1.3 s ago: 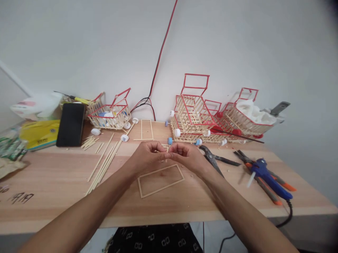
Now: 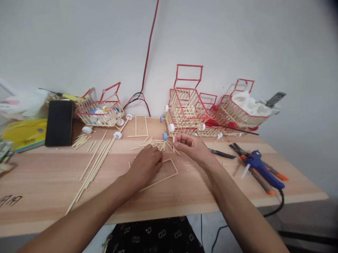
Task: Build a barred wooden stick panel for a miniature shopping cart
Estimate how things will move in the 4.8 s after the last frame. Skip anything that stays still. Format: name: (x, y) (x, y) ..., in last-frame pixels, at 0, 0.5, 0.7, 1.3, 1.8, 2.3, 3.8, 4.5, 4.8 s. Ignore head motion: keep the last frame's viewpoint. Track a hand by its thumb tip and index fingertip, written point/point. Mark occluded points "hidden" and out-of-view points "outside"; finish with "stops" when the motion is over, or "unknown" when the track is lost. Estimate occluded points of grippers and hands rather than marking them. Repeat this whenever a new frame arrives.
rectangular wooden stick frame: (154, 175) (145, 155) (144, 156) (141, 157) (142, 157) stops
short wooden stick: (174, 143) (168, 144) (165, 146) (161, 148) (161, 150) (160, 150) (163, 151) stops
left hand: (161, 161)/(160, 166) (154, 148)/(156, 153) (154, 148)/(153, 155) (152, 149)/(150, 156) (153, 150)/(152, 156) (152, 151)/(151, 156) (156, 150)/(156, 154) stops
right hand: (172, 144)/(175, 145) (170, 146)/(170, 147) (167, 148)/(167, 148) (163, 150)/(164, 151) (162, 151)/(162, 152) (162, 152)/(161, 152) (164, 152)/(162, 151) (163, 153)/(167, 157) (163, 153)/(168, 157)

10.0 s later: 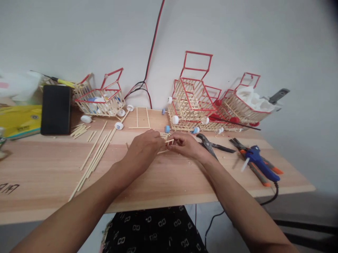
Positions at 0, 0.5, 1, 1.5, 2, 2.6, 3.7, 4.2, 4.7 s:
rectangular wooden stick frame: (151, 148) (151, 148) (151, 148) (151, 148) (151, 148) (151, 147) (148, 144) (152, 131) (164, 118)
short wooden stick: (168, 145) (168, 146) (168, 147) (168, 146) (168, 146) (168, 146) (167, 142) (171, 132) (187, 123)
left hand: (163, 146)/(161, 150) (163, 145)/(160, 150) (163, 145)/(160, 150) (163, 145)/(160, 150) (163, 145)/(160, 150) (163, 145)/(160, 150) (160, 141)/(159, 144) (164, 127)/(166, 129) (151, 113)/(153, 102)
right hand: (168, 146)/(166, 145) (168, 147)/(167, 146) (168, 147)/(167, 147) (168, 148)/(168, 147) (168, 147)/(167, 147) (168, 147)/(168, 146) (170, 143)/(168, 141) (175, 133)/(174, 136) (183, 126)/(182, 131)

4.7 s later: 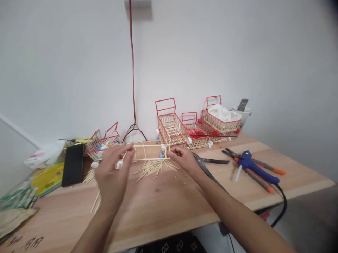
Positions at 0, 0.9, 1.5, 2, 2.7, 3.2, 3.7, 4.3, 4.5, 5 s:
rectangular wooden stick frame: (148, 153) (150, 155) (152, 153) (152, 157) (152, 158) (150, 158) (150, 160) stops
short wooden stick: (166, 152) (163, 154) (166, 152) (164, 157) (165, 158) (163, 157) (163, 157) stops
left hand: (134, 154)/(134, 147) (153, 150)/(156, 149) (162, 147)/(162, 152) (161, 153)/(161, 156) (161, 155)/(162, 157) (158, 152)/(159, 156) (158, 152)/(159, 156) (159, 155)/(159, 157) stops
right hand: (168, 153)/(169, 157) (165, 156)/(168, 161) (166, 154)/(165, 155) (165, 156)/(169, 161) (164, 157)/(170, 162) stops

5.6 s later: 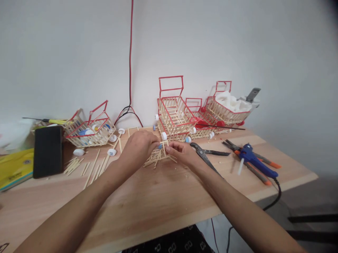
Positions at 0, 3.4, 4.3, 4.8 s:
rectangular wooden stick frame: (148, 150) (119, 189) (132, 167) (136, 171)
short wooden stick: (164, 149) (147, 178) (148, 163) (151, 166)
bunch of long wooden sticks: (101, 170) hidden (93, 176) (93, 176)
left hand: (160, 144)/(158, 148) (131, 168)/(132, 171) (140, 158)/(142, 160) (144, 161)/(145, 163)

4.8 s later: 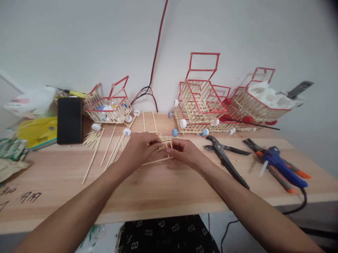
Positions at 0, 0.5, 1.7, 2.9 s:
rectangular wooden stick frame: (151, 153) (151, 154) (149, 152) (150, 168)
short wooden stick: (167, 150) (168, 151) (165, 147) (166, 165)
left hand: (160, 145)/(161, 147) (160, 145)/(162, 147) (157, 142)/(159, 144) (159, 156)/(159, 160)
right hand: (165, 150)/(170, 153) (165, 151)/(171, 154) (169, 146)/(171, 153) (193, 146)/(192, 148)

